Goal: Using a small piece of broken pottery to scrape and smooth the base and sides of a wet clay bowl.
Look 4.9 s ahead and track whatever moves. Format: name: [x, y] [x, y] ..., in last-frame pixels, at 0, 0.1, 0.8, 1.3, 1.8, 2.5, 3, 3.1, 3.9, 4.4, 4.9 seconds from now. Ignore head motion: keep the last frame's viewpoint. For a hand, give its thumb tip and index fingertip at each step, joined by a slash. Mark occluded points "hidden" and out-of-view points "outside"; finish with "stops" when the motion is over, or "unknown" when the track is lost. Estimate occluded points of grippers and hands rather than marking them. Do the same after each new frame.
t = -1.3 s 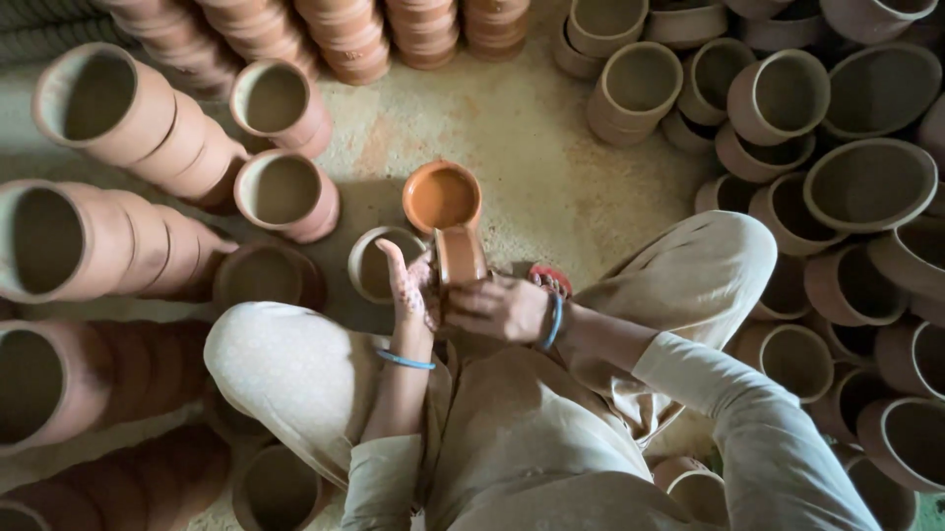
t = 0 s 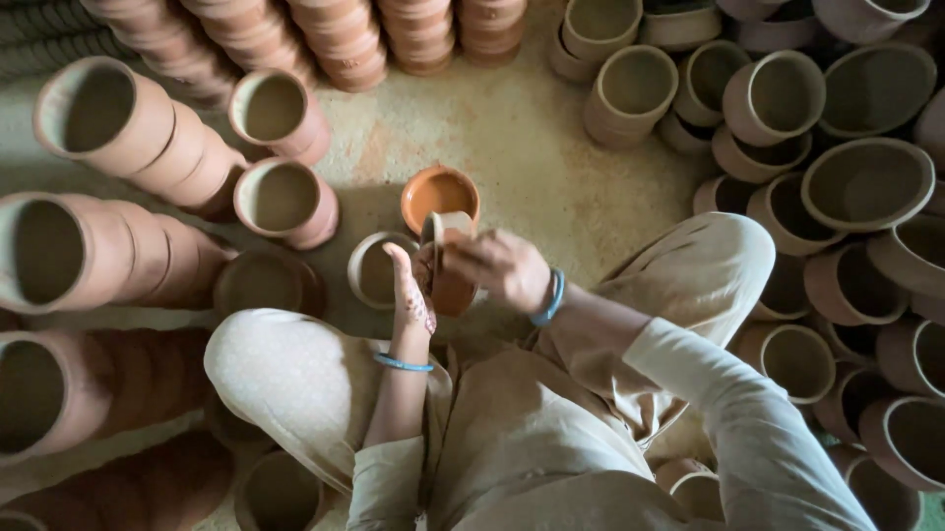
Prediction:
wet orange-brown clay bowl: [452, 264] [449, 262] [450, 266] [455, 269] [457, 275] [438, 268] [449, 276] [447, 275] [440, 261] [393, 236] [373, 236]
small reddish-brown pottery shard: [452, 251] [451, 250] [448, 248] hidden hidden hidden [471, 212] [463, 219] [476, 205] [464, 292] [474, 288]
left hand: [388, 246]/[450, 234] [381, 244]/[451, 226] [382, 250]/[450, 235] [378, 257]/[450, 239] [380, 262]/[452, 254] [353, 274]/[432, 250] [353, 293]/[410, 268] [359, 289]/[422, 266] [351, 262]/[418, 249] [318, 220]/[362, 211] [357, 234]/[350, 249]
right hand: [478, 276]/[450, 255] [480, 316]/[445, 302] [473, 267]/[444, 247] [475, 295]/[447, 286] [466, 305]/[435, 292] [448, 328]/[424, 318] [478, 223]/[463, 200] [467, 231]/[452, 203] [476, 218]/[475, 193] [473, 314]/[453, 295] [484, 295]/[465, 279]

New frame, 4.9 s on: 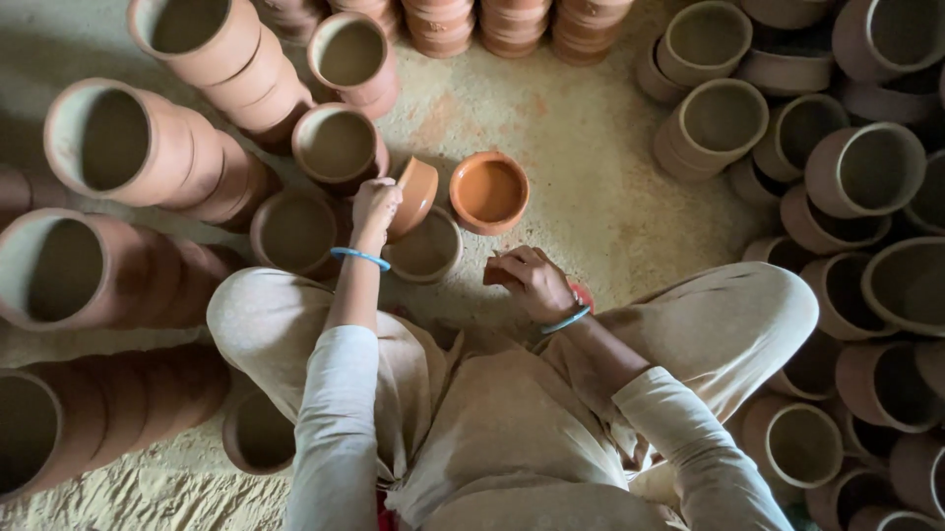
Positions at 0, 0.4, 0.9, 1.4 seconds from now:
wet orange-brown clay bowl: [412, 198] [413, 223] [407, 239] [401, 237]
small reddish-brown pottery shard: [498, 274] [499, 228] [409, 186] [409, 275]
left hand: [398, 191]/[387, 204] [437, 237]/[439, 232] [416, 264]/[413, 239] [217, 226]/[213, 197]
right hand: [505, 284]/[491, 263] [501, 240]/[502, 214] [414, 193]/[410, 174] [422, 285]/[404, 282]

